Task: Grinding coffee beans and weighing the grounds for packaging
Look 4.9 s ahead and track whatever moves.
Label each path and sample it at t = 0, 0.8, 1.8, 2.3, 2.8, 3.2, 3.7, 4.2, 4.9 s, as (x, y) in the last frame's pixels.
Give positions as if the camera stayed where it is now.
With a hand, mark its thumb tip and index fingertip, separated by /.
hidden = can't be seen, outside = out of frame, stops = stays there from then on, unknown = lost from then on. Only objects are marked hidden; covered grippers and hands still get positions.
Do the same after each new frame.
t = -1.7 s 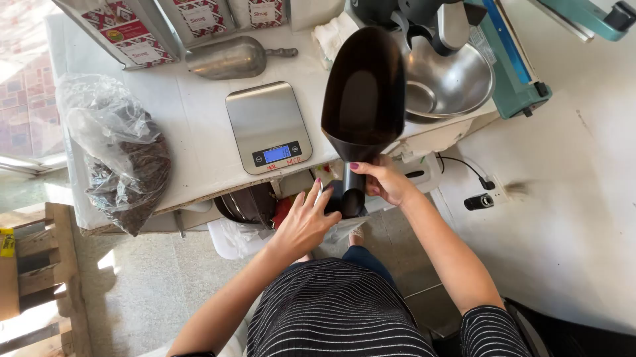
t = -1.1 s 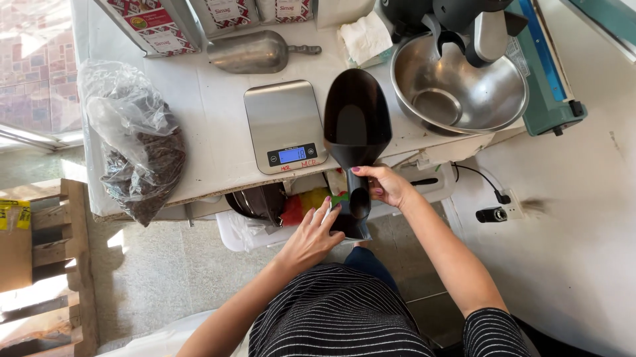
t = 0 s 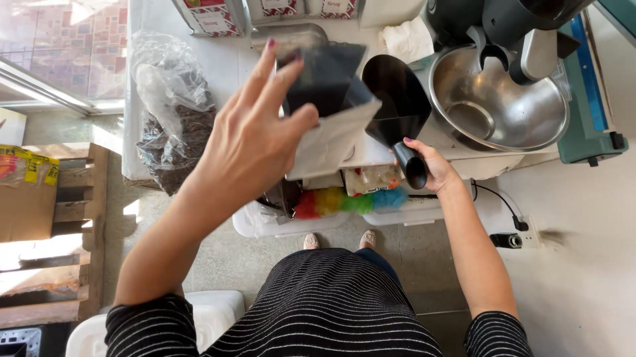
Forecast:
open silver foil bag: (326, 111) (330, 63) (329, 54) stops
black grinder dosing lever: (566, 45) (566, 45) (566, 45) (566, 45) (566, 45) (566, 45) (566, 32) (565, 21) hidden
left hand: (301, 114)/(304, 116) (311, 41)/(313, 41) (334, 51)/(328, 18) (343, 96)/(355, 91) (437, 136)/(445, 127) (497, 136)/(503, 122) (510, 145)/(510, 132) (511, 138)/(502, 128) (508, 132)/(495, 125)
right hand: (405, 139)/(391, 152) (427, 144)/(398, 151) (470, 165)/(458, 160) (475, 157)/(465, 155) (563, 124)/(561, 117) (598, 81)/(603, 72) outside (585, 9)/(575, 9) outside/(559, 5)

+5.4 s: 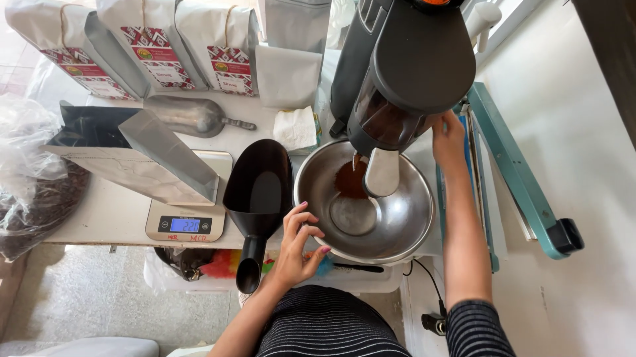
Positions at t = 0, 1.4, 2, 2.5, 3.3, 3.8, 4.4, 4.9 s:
left hand: (330, 246)/(321, 237) (333, 250)/(322, 234) (331, 247)/(318, 235) (330, 249)/(324, 238) (329, 245)/(321, 235) (324, 238)/(325, 236) (317, 234)/(327, 236) (317, 235)/(322, 229)
right hand: (436, 112)/(424, 109) (434, 128)/(424, 126) (434, 132)/(425, 130) (433, 109)/(425, 107) (436, 139)/(425, 139) (435, 114)/(426, 106) (433, 108)/(427, 115) (437, 148)/(430, 141)

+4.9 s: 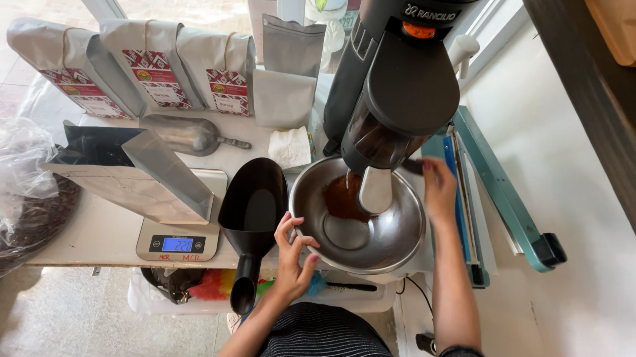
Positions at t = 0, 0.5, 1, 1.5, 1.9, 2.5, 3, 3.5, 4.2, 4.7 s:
white paper tissue: (290, 147) (290, 147) (290, 147) (290, 147) (294, 146) (304, 140) (334, 141) (341, 158) (348, 174) (350, 169)
black grinder dosing lever: (413, 166) (407, 176) stops
left hand: (315, 252)/(318, 247) (331, 256)/(313, 243) (324, 254)/(312, 242) (310, 254)/(308, 242) (285, 161)/(285, 147) (290, 145)/(287, 143) (303, 163)/(329, 142) (324, 171)/(344, 168) (323, 184)/(351, 175) (332, 188)/(353, 170)
right hand: (427, 167)/(420, 161) (421, 177)/(416, 174) (424, 134)/(424, 120) (416, 214)/(428, 197) (331, 269)/(343, 258) (324, 264)/(336, 257) (318, 264)/(331, 257) (306, 267)/(316, 260) (321, 263)/(323, 262) (321, 264)/(321, 262)

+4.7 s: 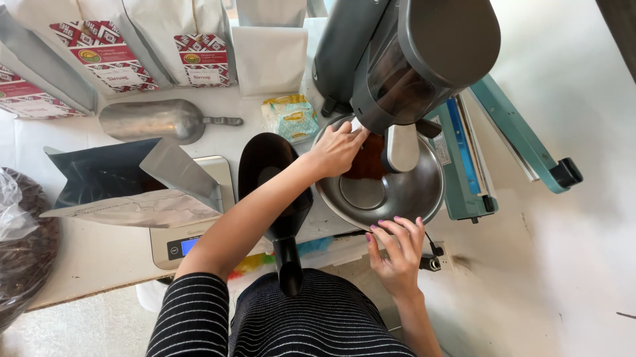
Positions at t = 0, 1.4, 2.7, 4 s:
white paper tissue: (356, 125) (346, 165) (306, 111) (299, 115)
left hand: (348, 150)/(367, 128) (332, 166)/(346, 156) (292, 125)/(301, 88) (364, 203)/(381, 190)
right hand: (371, 232)/(372, 231) (383, 238)/(389, 230) (398, 230)/(404, 222) (417, 221)/(422, 210)

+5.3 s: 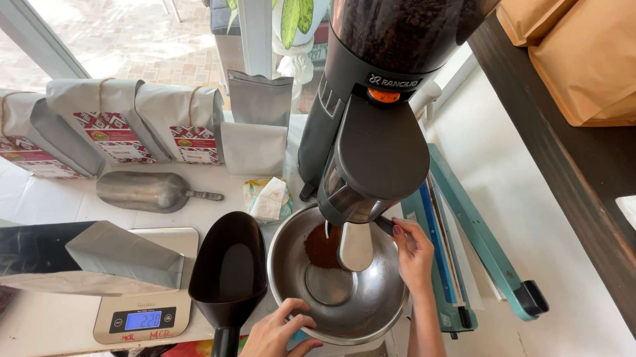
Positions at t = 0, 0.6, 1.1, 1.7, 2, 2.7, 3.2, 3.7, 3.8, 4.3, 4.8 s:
left hand: (322, 340)/(311, 326) (316, 347)/(314, 337) (307, 337)/(307, 330) (304, 334)/(303, 330) (300, 334)/(300, 330) (296, 336)/(296, 335) (299, 335)/(300, 329) (289, 323)/(298, 325) stops
right hand: (394, 232)/(390, 222) (401, 233)/(397, 230) (398, 228)/(394, 223) (394, 225)/(391, 220) (396, 226)/(393, 219) (395, 227)/(392, 221) (395, 230)/(393, 221) (398, 228)/(396, 221) (398, 228)/(396, 221) (404, 231)/(403, 225) (404, 231)/(404, 224)

